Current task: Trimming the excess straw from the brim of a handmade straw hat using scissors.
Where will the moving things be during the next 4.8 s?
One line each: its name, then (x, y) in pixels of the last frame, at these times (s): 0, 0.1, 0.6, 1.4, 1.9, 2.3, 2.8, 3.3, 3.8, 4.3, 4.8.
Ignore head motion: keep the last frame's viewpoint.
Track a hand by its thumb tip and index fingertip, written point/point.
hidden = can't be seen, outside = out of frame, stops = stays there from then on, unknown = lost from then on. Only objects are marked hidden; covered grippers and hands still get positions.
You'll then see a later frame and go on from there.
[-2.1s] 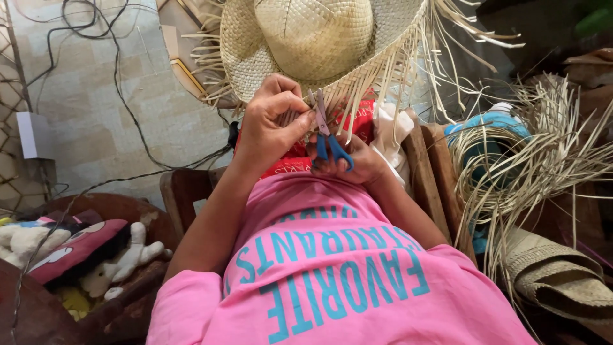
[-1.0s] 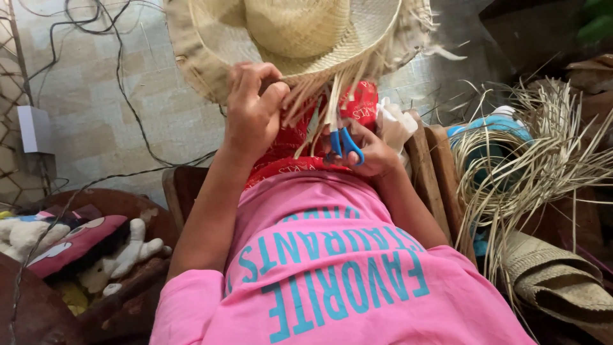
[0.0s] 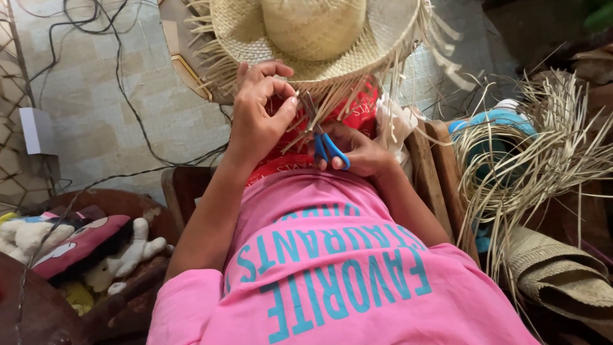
woven straw hat: (314, 27) (317, 30) (320, 35) (336, 33) (339, 32) (338, 33) (340, 33) (349, 35) (351, 38) (331, 41) (336, 37)
blue-handled scissors: (319, 133) (320, 133) (325, 136) (327, 128) (328, 127) (327, 130) (328, 131) (330, 129) (331, 130) (345, 128) (343, 106)
left hand: (293, 102)/(291, 102) (297, 104)/(293, 104) (305, 112)/(301, 110) (315, 118)/(315, 116) (320, 119)/(317, 116) (316, 119)/(314, 117) (317, 123)/(315, 120) (316, 123)/(314, 124) (318, 123)/(318, 123) (293, 129)/(286, 132) (313, 107)/(307, 109)
right hand: (337, 165)/(317, 136) (337, 162)/(315, 136) (340, 167)/(320, 139) (338, 162)/(321, 139) (342, 162)/(322, 127) (338, 166)/(321, 136) (343, 167)/(319, 140) (344, 168)/(321, 140) (348, 167)/(330, 157) (331, 161)/(333, 142) (347, 141)/(340, 112)

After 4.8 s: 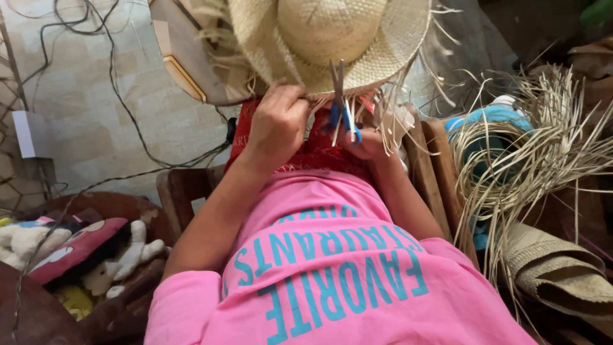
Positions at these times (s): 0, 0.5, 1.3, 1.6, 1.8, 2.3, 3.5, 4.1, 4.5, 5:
woven straw hat: (330, 34) (282, 24) (302, 23) (312, 24) (319, 26) (330, 29) (329, 34) (288, 34) (280, 29) (280, 33)
blue-handled scissors: (340, 103) (316, 122) (314, 126) (316, 130) (317, 129) (317, 126) (331, 115) (337, 102) (319, 116) (318, 122)
left hand: (309, 105)/(304, 107) (285, 97)/(280, 99) (286, 94)/(287, 96) (291, 99)/(292, 101) (294, 100)/(295, 104) (301, 109)/(301, 112) (307, 109)/(292, 109) (294, 100)/(280, 109) (296, 97)/(284, 97) (293, 101)/(289, 98)
right hand: (344, 139)/(337, 109) (328, 156)/(314, 118) (333, 158)/(309, 127) (337, 161)/(307, 129) (338, 164)/(307, 130) (335, 162)/(313, 129) (351, 141)/(327, 131) (348, 138)/(331, 113) (330, 145)/(319, 112) (331, 153)/(314, 124)

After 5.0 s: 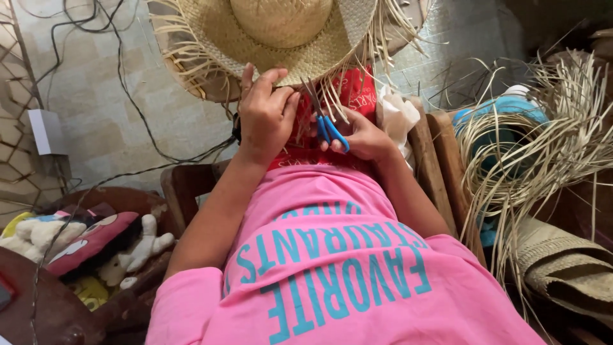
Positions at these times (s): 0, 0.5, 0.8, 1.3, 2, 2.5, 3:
woven straw hat: (282, 23) (285, 25) (288, 22) (297, 19) (319, 19) (311, 20) (401, 5)
blue-handled scissors: (321, 116) (323, 117) (320, 118) (333, 110) (329, 122) (323, 111) (373, 106)
left hand: (295, 94)/(292, 91) (278, 98)/(281, 95) (298, 92)/(294, 93) (308, 88)/(307, 88) (306, 91)/(306, 93) (308, 91)/(303, 94) (372, 79)/(362, 79)
right hand: (335, 147)/(317, 117) (337, 149)/(321, 119) (335, 150)/(321, 119) (341, 141)/(328, 109) (344, 153)/(320, 126) (340, 137)/(316, 116) (375, 148)/(386, 87)

